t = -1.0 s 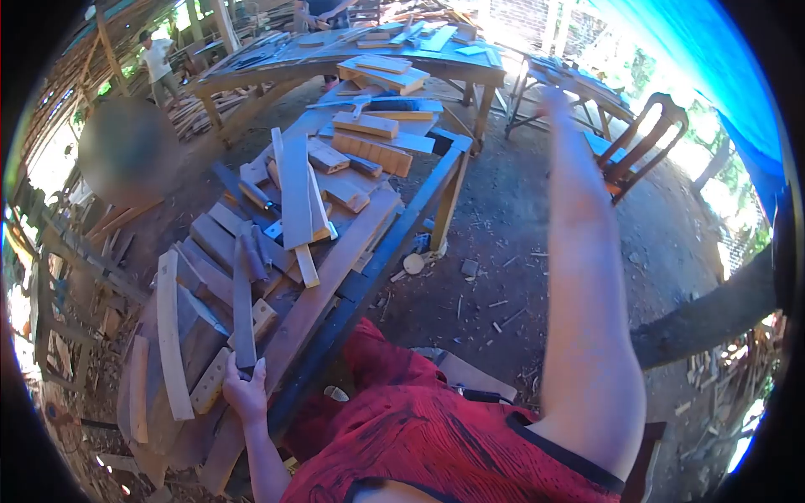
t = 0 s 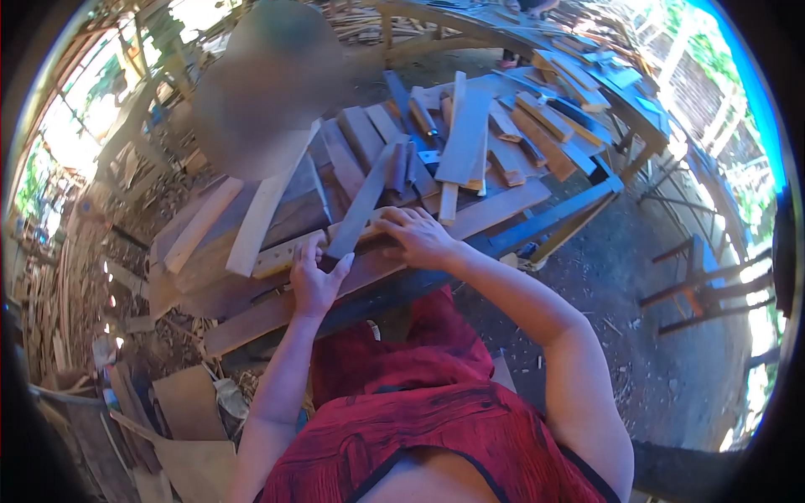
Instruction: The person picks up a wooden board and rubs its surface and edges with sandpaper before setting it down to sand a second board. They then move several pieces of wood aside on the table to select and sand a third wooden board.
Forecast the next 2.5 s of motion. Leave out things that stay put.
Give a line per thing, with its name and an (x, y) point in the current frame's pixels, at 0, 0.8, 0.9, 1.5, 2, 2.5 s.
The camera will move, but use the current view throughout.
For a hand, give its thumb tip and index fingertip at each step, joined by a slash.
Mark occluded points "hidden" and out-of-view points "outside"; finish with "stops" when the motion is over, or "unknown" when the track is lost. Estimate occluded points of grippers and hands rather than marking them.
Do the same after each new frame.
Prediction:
right hand: (386, 252)/(378, 221) (394, 256)/(391, 226) (394, 255)/(390, 226) (395, 255)/(391, 228) (406, 232)/(404, 194) (381, 177)/(404, 147)

